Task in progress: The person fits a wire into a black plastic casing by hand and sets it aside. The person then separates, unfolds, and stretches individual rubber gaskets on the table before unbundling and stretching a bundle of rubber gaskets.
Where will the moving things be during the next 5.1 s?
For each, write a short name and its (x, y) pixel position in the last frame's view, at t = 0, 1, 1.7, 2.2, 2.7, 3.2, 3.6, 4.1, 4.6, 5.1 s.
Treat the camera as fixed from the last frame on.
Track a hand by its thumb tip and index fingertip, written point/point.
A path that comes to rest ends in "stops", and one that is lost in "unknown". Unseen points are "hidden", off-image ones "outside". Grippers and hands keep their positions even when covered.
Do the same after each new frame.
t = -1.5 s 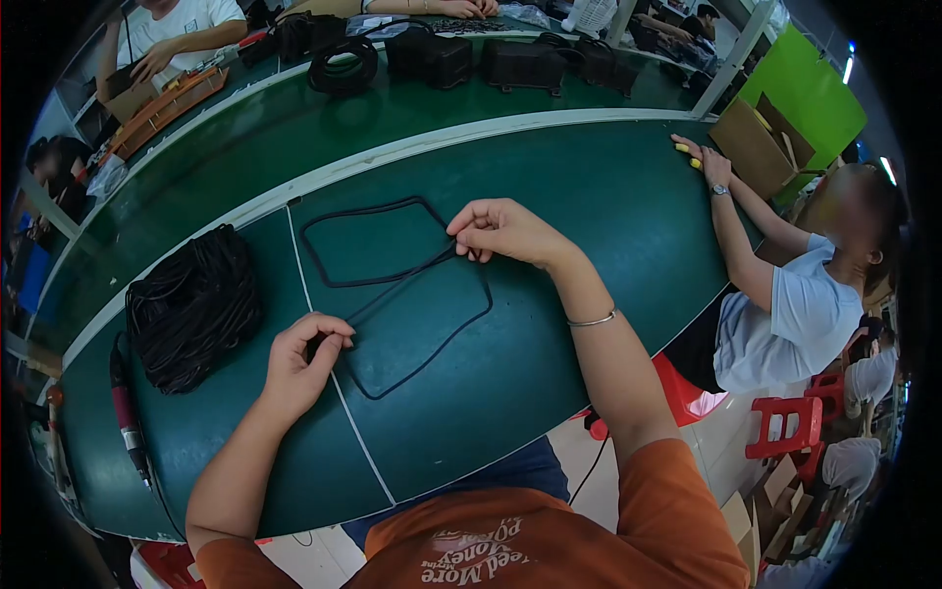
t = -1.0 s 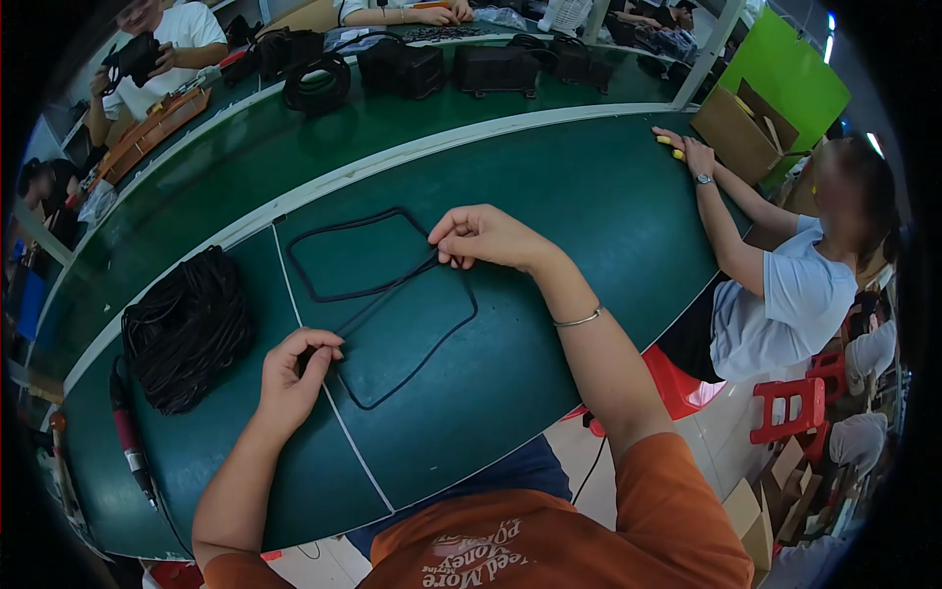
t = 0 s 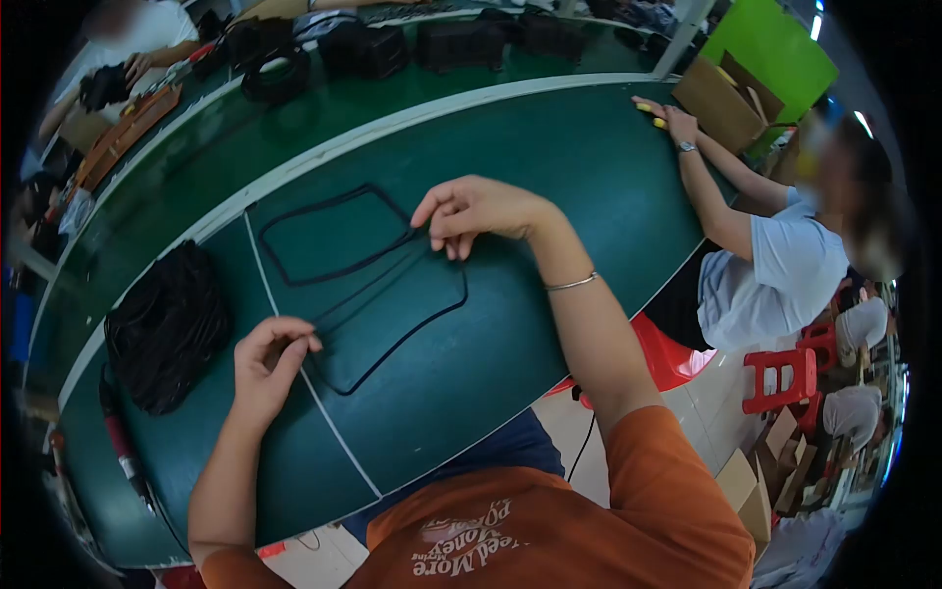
left hand: (302, 341)/(309, 330) (295, 325)/(298, 310) (294, 321)/(304, 322) (288, 326)/(295, 325) (279, 324)/(280, 306) (280, 336)/(290, 323) (287, 349)/(294, 334) (281, 358)/(286, 330) (291, 362)/(296, 335) (297, 344)/(307, 321)
right hand: (434, 231)/(421, 227) (434, 217)/(431, 219) (430, 202)/(429, 205) (433, 203)/(430, 206) (430, 205)/(428, 208) (431, 207)/(430, 208) (431, 207)/(429, 206) (433, 209)/(430, 207) (432, 206)/(429, 205) (401, 221)/(396, 218)

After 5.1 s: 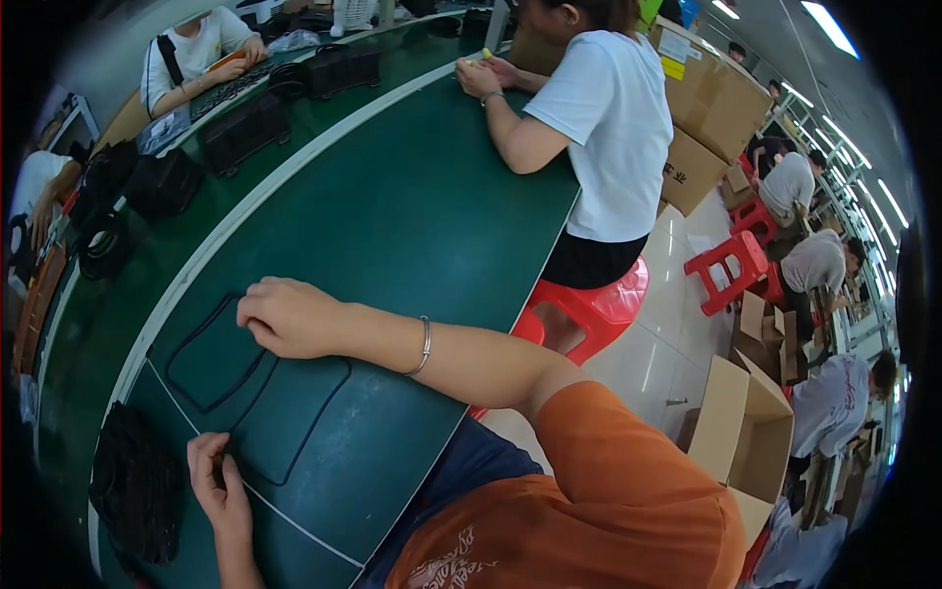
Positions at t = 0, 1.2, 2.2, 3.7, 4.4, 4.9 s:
thin black rectangular rubber gasket: (290, 412) (290, 405) (254, 401) (227, 346) (229, 345) (216, 350)
left hand: (228, 462)/(225, 441) (235, 452)/(223, 442) (209, 454)/(199, 441) (169, 371)/(162, 359) (171, 371)/(165, 358) (158, 372)/(153, 356)
right hand: (256, 322)/(251, 322) (276, 323)/(282, 317) (251, 308)/(240, 300) (231, 296)/(228, 282) (228, 300)/(233, 290) (230, 280)/(233, 271)

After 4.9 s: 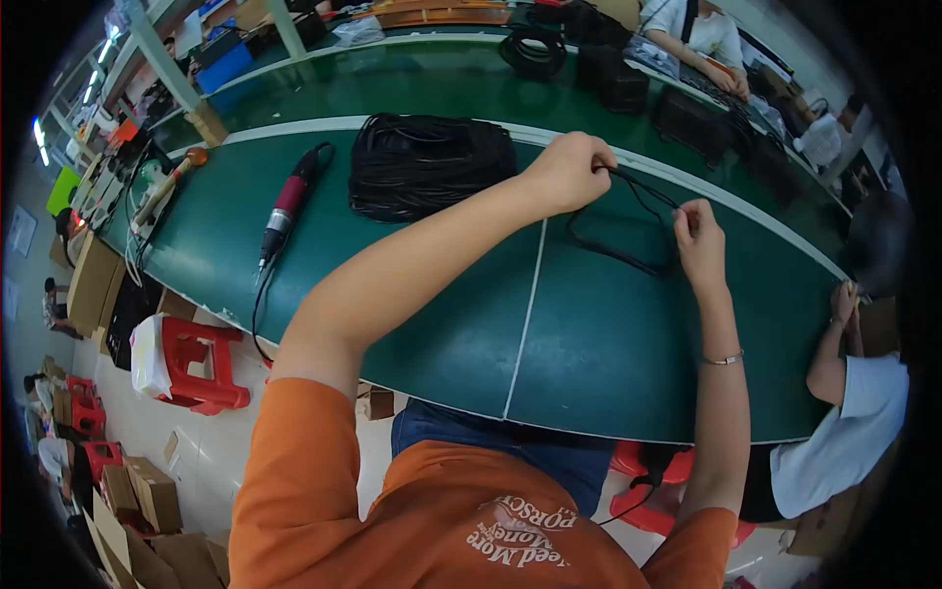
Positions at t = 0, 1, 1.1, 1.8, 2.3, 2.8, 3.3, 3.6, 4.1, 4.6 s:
thin black rectangular rubber gasket: (624, 221) (632, 345) (626, 379) (640, 355) (646, 364) stops
thicker black rectangular rubber gasket: (624, 225) (638, 345) (632, 377) (639, 355) (646, 364) stops
left hand: (604, 177)/(605, 165) (628, 305)/(645, 295) (614, 337)/(628, 329) (576, 309)/(591, 282) (350, 130)/(349, 118) (339, 139)/(345, 126) (337, 138)/(343, 125) (339, 139)/(347, 127) (343, 138)/(350, 128) (347, 141)/(355, 130)
right hand: (679, 212)/(683, 211) (721, 373)/(714, 351) (731, 376)/(722, 354) (693, 328)/(694, 317) (607, 185)/(604, 178) (368, 151)/(372, 142) (363, 169)/(386, 162) (373, 184)/(390, 163) (368, 121)/(379, 128) (370, 184)/(389, 165)

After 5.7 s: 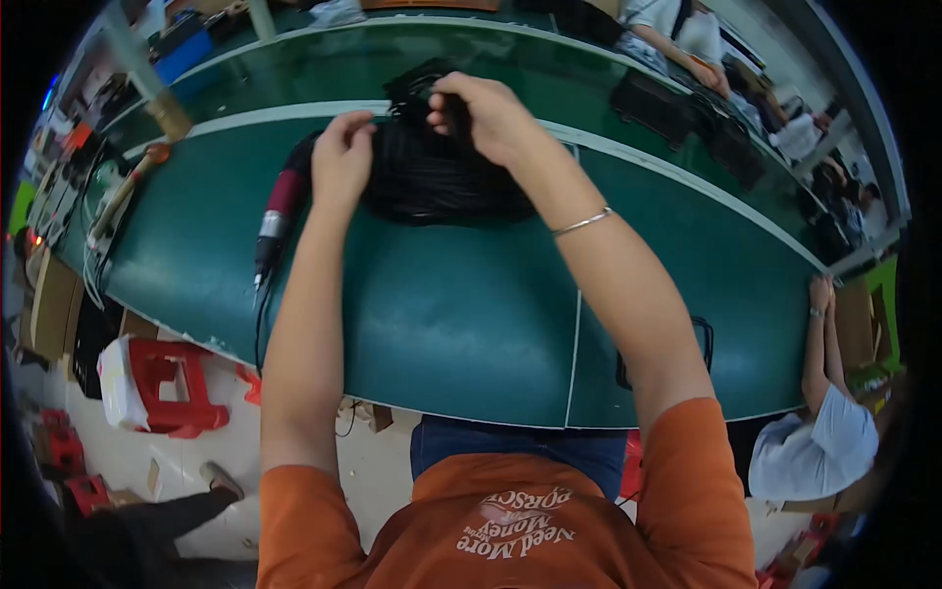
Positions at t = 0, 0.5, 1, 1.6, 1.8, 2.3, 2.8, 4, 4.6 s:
small bunch of black rubber gaskets: (439, 112) (449, 102) (500, 87) (567, 91) (583, 90) (671, 122) (742, 180) (765, 216) (693, 256)
left hand: (363, 127)/(367, 117) (414, 147)/(409, 139) (411, 148)/(405, 146) (409, 149)/(402, 148) (408, 149)/(401, 148) (407, 150)/(401, 148) (447, 138)/(447, 117) (647, 157)/(643, 151) (663, 175)/(690, 224)
right hand: (437, 81)/(434, 92) (468, 62)/(461, 71) (548, 33)/(538, 37) (631, 35)/(623, 39) (648, 43)/(642, 40) (715, 58)/(708, 59) (792, 124)/(784, 126) (813, 165)/(801, 165) (695, 262)/(700, 253)

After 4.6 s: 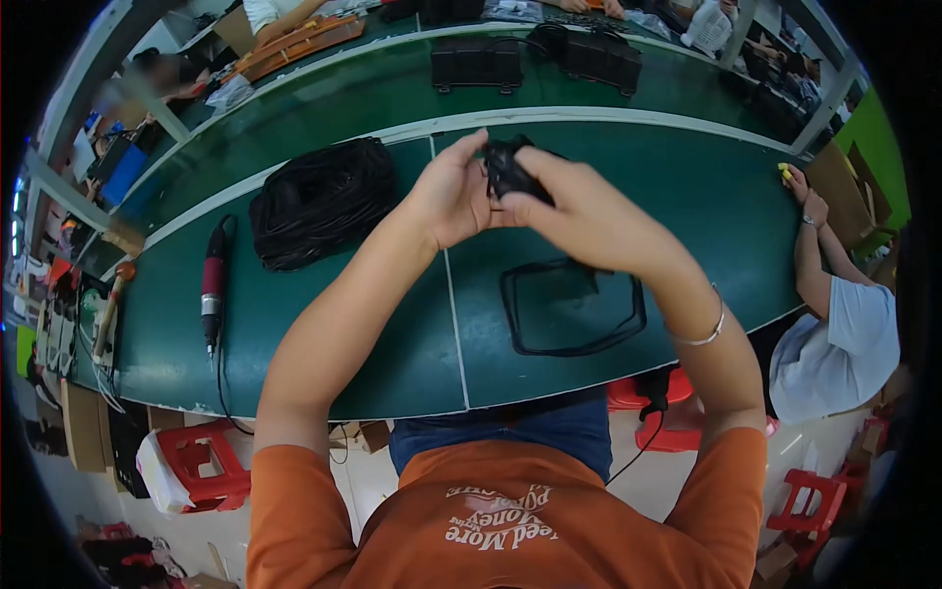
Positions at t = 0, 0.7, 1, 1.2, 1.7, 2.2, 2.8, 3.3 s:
small bunch of black rubber gaskets: (533, 194) (510, 248) (508, 252) (508, 249) (555, 229) (539, 170) (558, 219) (509, 213)
left hand: (475, 128)/(530, 161) (464, 185)/(473, 218) (479, 210)/(469, 223) (490, 212)/(475, 227) (621, 181)/(578, 194) (504, 109)/(474, 139) (485, 265)/(488, 254) (363, 142)/(422, 172)
right hand: (513, 203)/(526, 189) (455, 290)/(459, 275) (456, 307)/(461, 287) (501, 298)/(498, 264) (566, 197)/(567, 175) (608, 161)/(597, 155) (631, 159)/(612, 117) (581, 166)/(582, 179)

